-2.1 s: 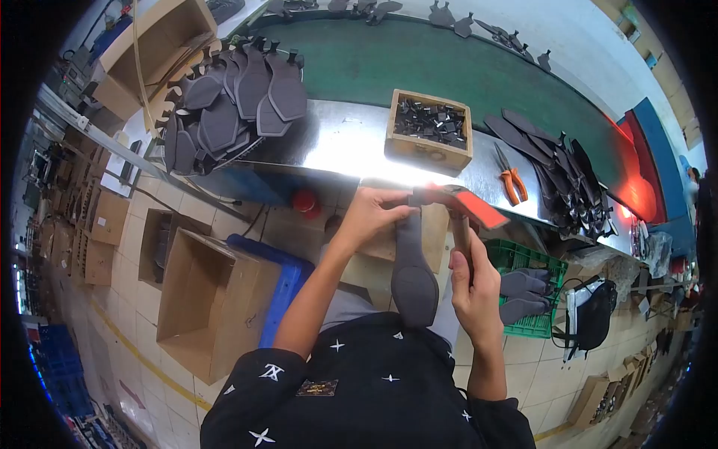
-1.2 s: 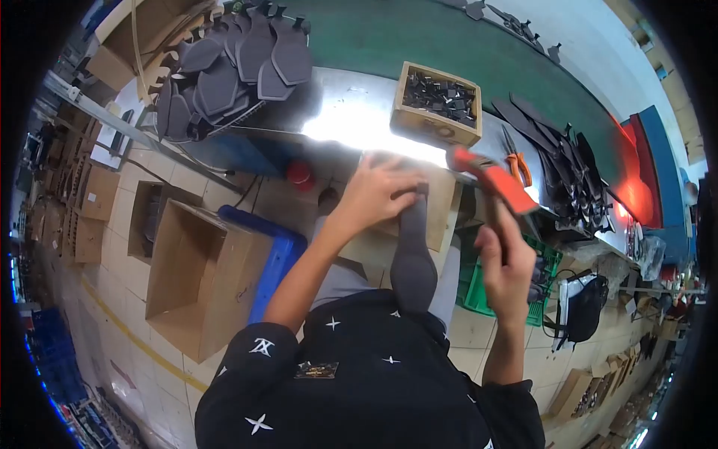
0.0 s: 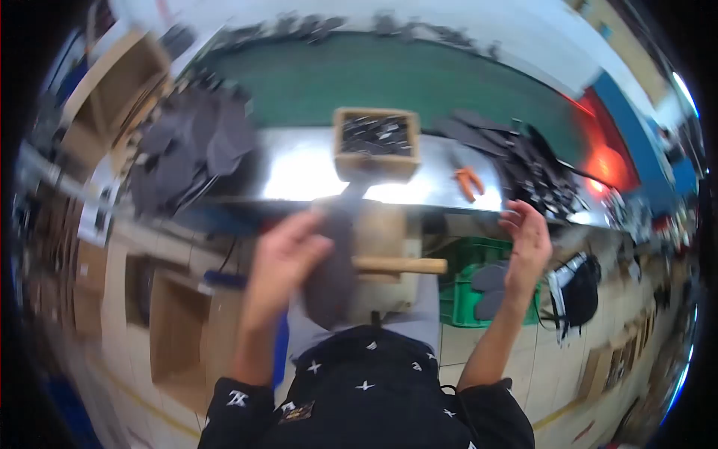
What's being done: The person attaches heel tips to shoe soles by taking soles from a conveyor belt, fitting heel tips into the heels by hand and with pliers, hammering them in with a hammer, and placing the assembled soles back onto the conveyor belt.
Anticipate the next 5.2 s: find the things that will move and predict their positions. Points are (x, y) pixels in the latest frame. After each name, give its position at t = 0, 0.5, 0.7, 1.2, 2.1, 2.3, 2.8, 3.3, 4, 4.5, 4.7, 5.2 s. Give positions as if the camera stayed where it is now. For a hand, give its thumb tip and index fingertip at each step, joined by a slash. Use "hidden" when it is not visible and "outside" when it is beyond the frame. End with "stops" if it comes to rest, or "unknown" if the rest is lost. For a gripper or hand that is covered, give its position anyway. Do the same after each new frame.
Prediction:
red-headed hammer with wooden handle: (381, 265) (381, 265) (381, 265) (381, 265) (473, 317) (470, 301) (504, 284) (483, 266) (435, 221) (394, 202) (377, 215) (400, 218)
dark heeled shoe sole: (334, 253) hidden hidden hidden hidden hidden hidden (266, 182) stops
dark heeled shoe sole: hidden (497, 131) (495, 130) (431, 149) (359, 247) (359, 247) (359, 247) (359, 247) (364, 259) (378, 281) stops
small black heel tip: hidden hidden hidden hidden hidden hidden hidden (412, 282) (394, 249) (367, 222) stops
left hand: (326, 243)/(328, 217) (298, 180)/(292, 156) (337, 185)/(334, 163) (464, 211)/(432, 134) (375, 150)/(375, 140) (368, 137)/(366, 131) (454, 168)/(454, 166) (399, 292)/(397, 268) (369, 220)/(357, 177) (369, 236)/(363, 217) stops
right hand: (535, 213)/(517, 204) (545, 148)/(547, 155) (540, 142)/(549, 145) (519, 170)/(477, 148) (469, 330)/(472, 318) (469, 322)/(474, 308) (495, 288)/(497, 273) (415, 298)/(416, 277) (399, 255)/(401, 246) (376, 226)/(379, 213) (375, 233)/(375, 219) (398, 257)/(403, 227)

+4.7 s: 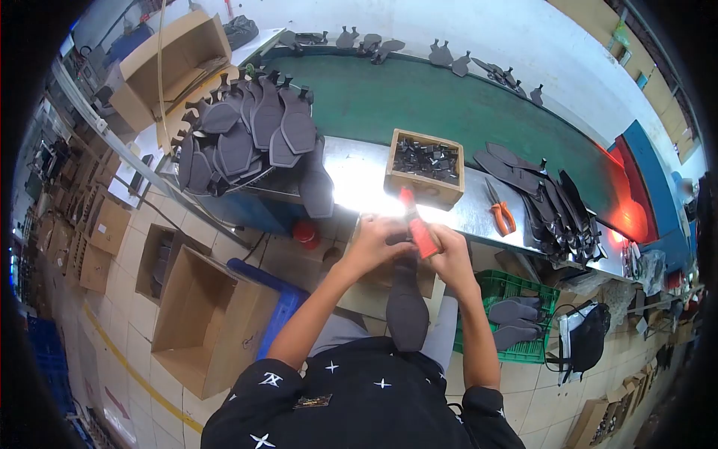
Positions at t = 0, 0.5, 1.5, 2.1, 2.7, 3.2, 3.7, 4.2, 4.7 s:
red-headed hammer with wooden handle: (421, 230) (443, 235) (461, 258) (410, 277) stops
orange-handled pliers: (499, 210) (499, 210) (499, 210) (499, 210) (519, 200) (471, 323) (470, 331) (473, 334) (472, 340)
dark heeled shoe sole: (406, 297) (407, 298) (409, 303) (408, 387) (412, 361) (417, 377) (418, 379) (418, 381) (414, 386)
small black heel tip: (412, 234) (410, 235) (410, 242) (426, 332) (424, 302) (435, 314) (434, 319) (431, 322) (430, 328)
left hand: (409, 249)/(407, 231) (407, 247)/(409, 232) (403, 259)/(406, 242) (424, 346)/(422, 362) (425, 318)/(431, 329) (435, 330)/(437, 337) (432, 332)/(436, 340) (431, 336)/(435, 343) (431, 342)/(434, 349)
right hand: (419, 245)/(421, 232) (439, 268)/(447, 242) (455, 282)/(463, 251) (448, 328)/(408, 331) (519, 206)/(511, 203) (489, 347)/(478, 336) (493, 352)/(475, 340) (496, 354)/(478, 343) (492, 362)/(475, 351)

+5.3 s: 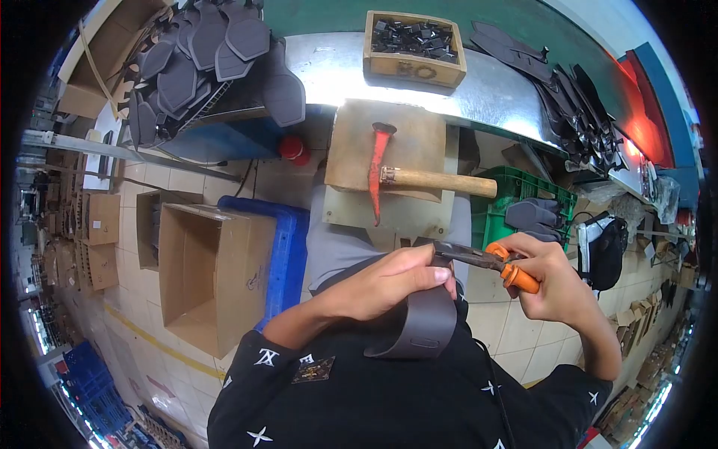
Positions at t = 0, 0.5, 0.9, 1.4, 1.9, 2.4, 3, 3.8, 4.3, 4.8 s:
red-headed hammer with wooden handle: (413, 177) (413, 177) (413, 177) (413, 177) (413, 177) (413, 177) (496, 248) (567, 178) (524, 143) (490, 94)
orange-handled pliers: (496, 263) (524, 115) (512, 108) stops
dark heeled shoe sole: (426, 319) (424, 340) (432, 344) (460, 300) (294, 77) stops
dark heeled shoe sole: hidden hidden hidden hidden (591, 110) (488, 29) (383, 181) (421, 197) (421, 197) (387, 189)
small black heel tip: (442, 249) (430, 276) (433, 282) hidden hidden hidden hidden hidden hidden hidden
small black heel tip: hidden hidden hidden hidden hidden hidden hidden (495, 94) (456, 169) (430, 105)
left hand: (443, 275)/(445, 287) (431, 304)/(433, 315) (434, 305)/(432, 307) (434, 298)/(445, 262) (259, 42)/(243, 35) (485, 124)/(466, 50) (386, 119)/(368, 89) (471, 118)/(488, 102) (444, 199)/(426, 203) (411, 122)/(409, 104)
right hand: (522, 294)/(503, 279) (524, 132)/(523, 121) (461, 268)/(432, 202) (485, 255)/(472, 230) (598, 114)/(605, 116) (635, 108)/(563, 87) (493, 273)/(508, 279) (559, 193)/(536, 164) (463, 172)/(463, 158) (440, 112)/(441, 109)

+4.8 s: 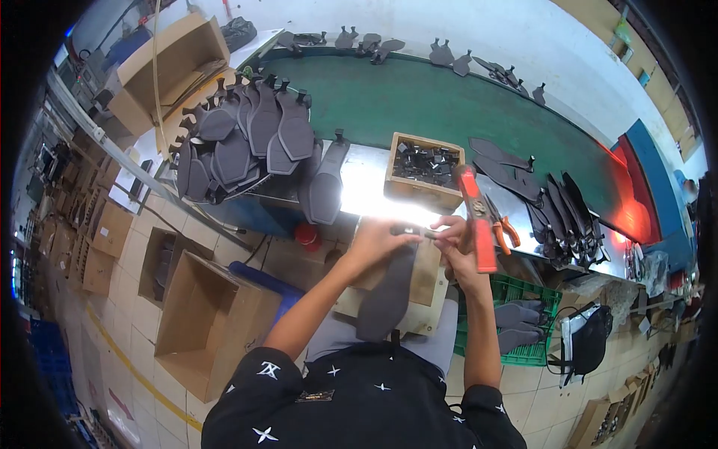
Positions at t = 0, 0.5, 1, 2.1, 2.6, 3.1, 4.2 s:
red-headed hammer with wooden handle: (476, 224) (443, 230) (422, 242) (508, 280) (418, 260) (416, 282) (416, 282)
dark heeled shoe sole: (389, 292) (391, 304) (389, 303) (393, 304) (384, 372) (398, 385) (471, 350)
small black heel tip: (430, 233) (406, 240) hidden (402, 241) (409, 323) hidden (487, 328)
left hand: (415, 242)/(416, 227) (413, 255)/(406, 234) (408, 250)/(410, 233) (403, 263)/(402, 218) (403, 347)/(390, 342) (423, 370)/(430, 387) (451, 371)/(459, 326)
right hand: (436, 240)/(438, 237) (413, 244)/(413, 235) (420, 238)/(419, 227) (453, 295)/(456, 261) (427, 284)/(427, 256) (449, 350)/(406, 355) (509, 333)/(470, 321)

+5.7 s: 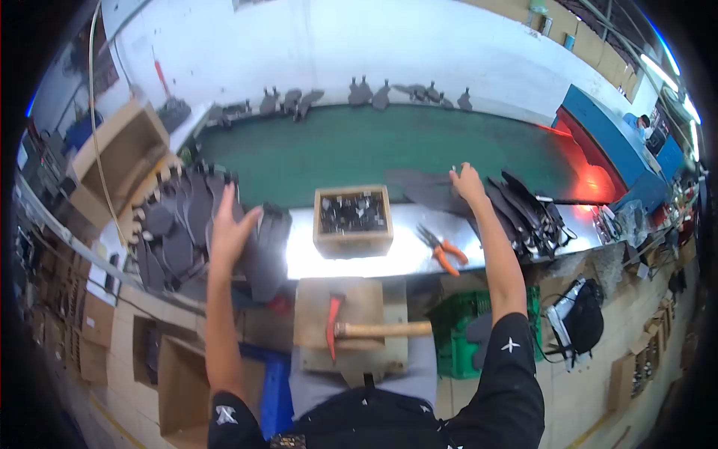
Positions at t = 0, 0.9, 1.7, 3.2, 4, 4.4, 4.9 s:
red-headed hammer with wooden handle: (363, 330) (364, 333) (461, 355) (474, 327) (347, 269) (360, 268) (387, 288)
dark heeled shoe sole: (426, 183) (327, 349) (349, 327) (349, 327) (344, 347) stops
small black heel tip: hidden hidden hidden (399, 354) (351, 301) (337, 286) (338, 286)
left hand: (257, 211)/(231, 185) (308, 294)/(295, 267) (360, 218)/(358, 209) (380, 369)/(388, 366) (342, 290)/(337, 277) (341, 292)/(341, 277) (342, 297)/(338, 269)
right hand: (455, 170)/(461, 167) (389, 362)/(387, 330) (449, 368)/(445, 369) (405, 361)/(405, 351) (345, 288)/(342, 275) (354, 306)/(353, 282) (374, 332)/(376, 306)

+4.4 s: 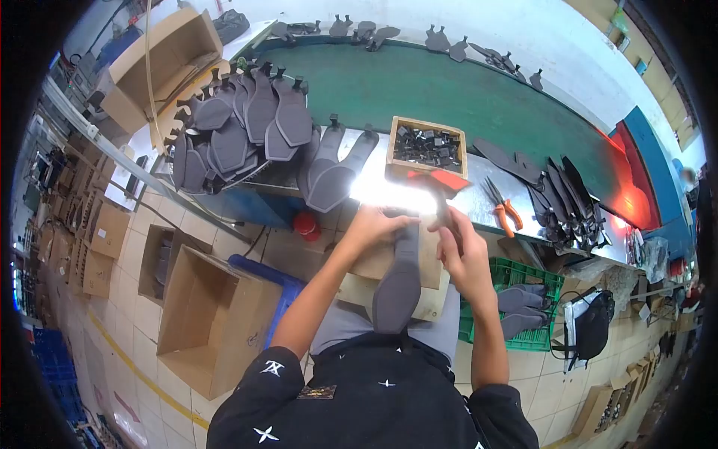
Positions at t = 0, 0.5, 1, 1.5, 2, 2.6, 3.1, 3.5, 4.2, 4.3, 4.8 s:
red-headed hammer with wooden handle: (440, 200) (473, 225) (442, 231) (404, 253) (406, 268) (406, 268) (406, 268) (406, 268) (472, 304) (490, 335) (480, 320)
dark heeled shoe sole: (398, 281) (399, 283) (400, 282) (398, 366) (392, 406) (336, 163) (338, 166) stops
dark heeled shoe sole: (506, 161) (506, 161) (506, 161) (506, 161) (506, 161) (506, 161) (506, 161) (509, 135) (386, 274) (384, 271) (382, 265)
small black heel tip: (411, 213) (410, 214) (410, 211) (410, 308) (437, 373) hidden hidden hidden hidden hidden hidden
left hand: (414, 220)/(415, 206) (413, 226)/(413, 197) (409, 232)/(407, 211) (407, 329)/(384, 334) (416, 396)/(423, 397) (345, 143)/(328, 114) (403, 162)/(395, 126) (438, 193)/(420, 134) (403, 229)/(388, 188) (405, 220)/(387, 182) (423, 135)/(414, 134)
right hand: (436, 236)/(441, 210) (463, 265)/(472, 238) (442, 266)/(449, 235) (423, 277)/(415, 251) (434, 381)/(423, 363) (538, 204)/(538, 203) (545, 139)/(554, 133) (523, 135)/(530, 124) (474, 336)/(483, 317) (482, 350)/(492, 337) (472, 334)/(476, 326)

